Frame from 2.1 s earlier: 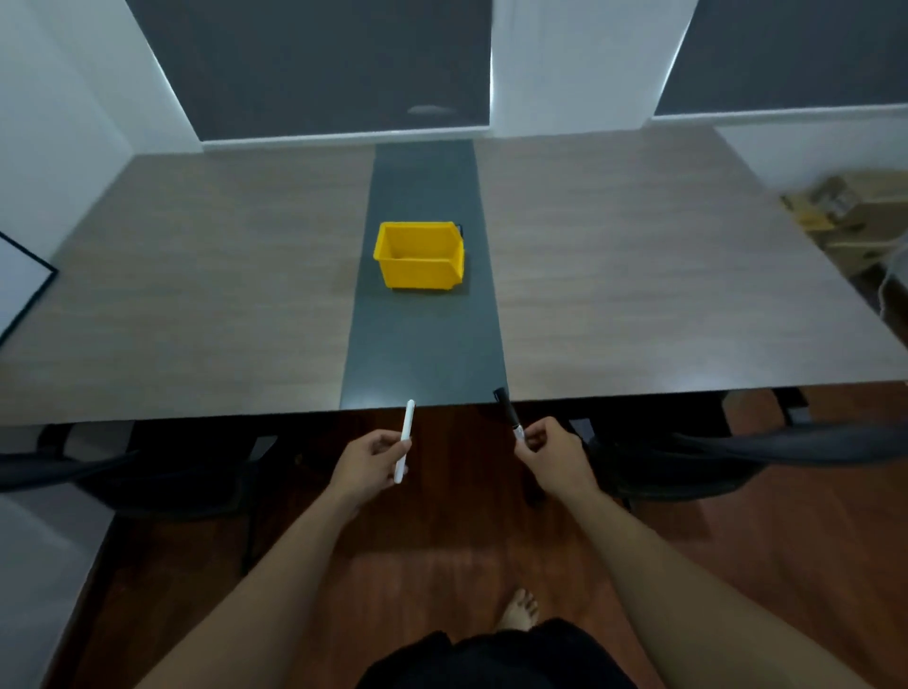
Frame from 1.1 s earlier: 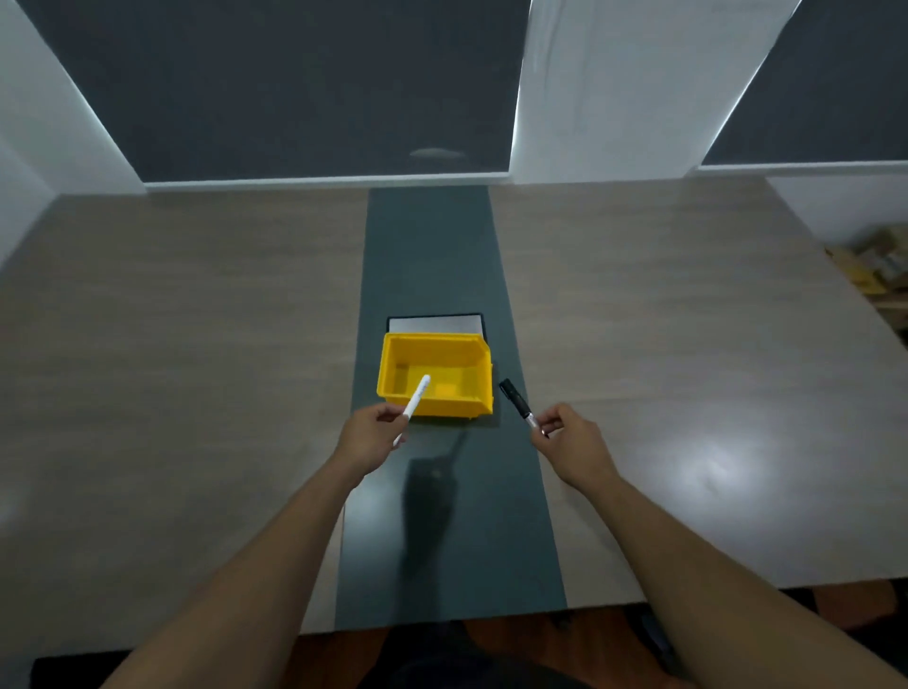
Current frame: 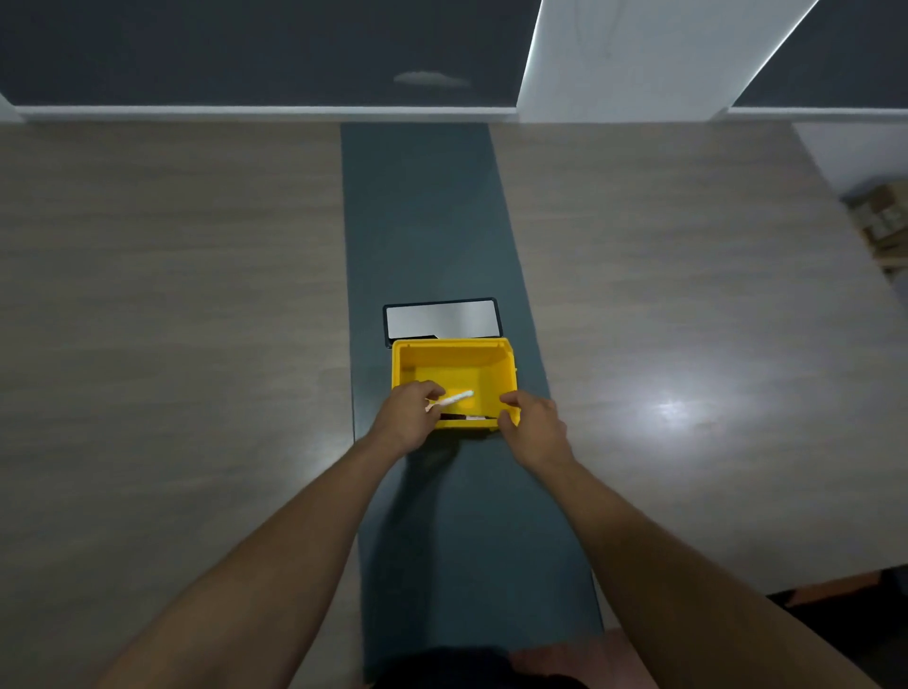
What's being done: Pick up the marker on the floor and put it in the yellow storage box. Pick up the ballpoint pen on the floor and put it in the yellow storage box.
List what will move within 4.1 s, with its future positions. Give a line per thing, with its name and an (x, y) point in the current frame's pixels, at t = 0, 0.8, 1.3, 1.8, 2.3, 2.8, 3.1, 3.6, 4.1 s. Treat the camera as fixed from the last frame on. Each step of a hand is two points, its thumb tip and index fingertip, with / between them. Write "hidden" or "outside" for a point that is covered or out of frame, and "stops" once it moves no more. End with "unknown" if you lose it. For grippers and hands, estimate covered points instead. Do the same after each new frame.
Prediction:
left hand: (439, 406)/(442, 393) (461, 594)/(458, 564) outside outside outside outside outside outside outside
right hand: (504, 412)/(504, 400) (573, 569)/(573, 549) outside outside outside outside outside outside outside

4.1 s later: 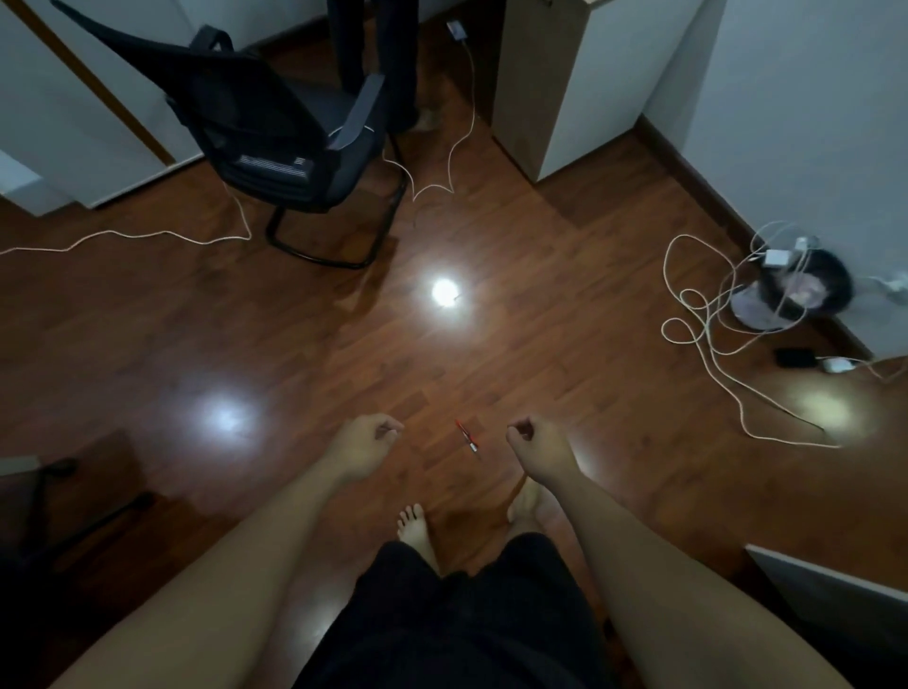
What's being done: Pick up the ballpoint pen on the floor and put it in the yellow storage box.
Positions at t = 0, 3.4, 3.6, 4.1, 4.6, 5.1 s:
red ballpoint pen: (467, 438) (319, 515) (277, 584) outside outside outside
clear ballpoint pen: hidden (294, 578) (267, 668) outside outside outside
left hand: (393, 431)/(400, 432) (265, 598)/(274, 599) outside outside outside outside
right hand: (509, 431)/(509, 431) (330, 519)/(330, 500) (294, 583)/(288, 568) outside outside outside

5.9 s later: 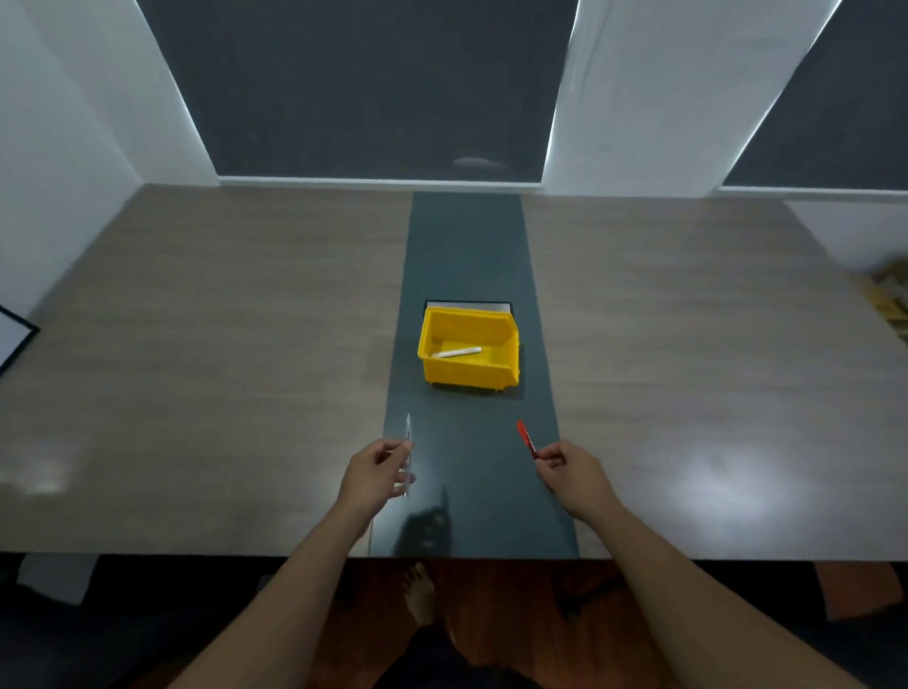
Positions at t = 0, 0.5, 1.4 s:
red ballpoint pen: (533, 450) (507, 375) (470, 325)
clear ballpoint pen: (407, 453) (422, 381) (476, 326)
left hand: (408, 445)/(410, 452) (426, 365)/(425, 366) (422, 323)/(414, 329)
right hand: (537, 466)/(538, 463) (512, 387)/(515, 385) (512, 351)/(521, 359)

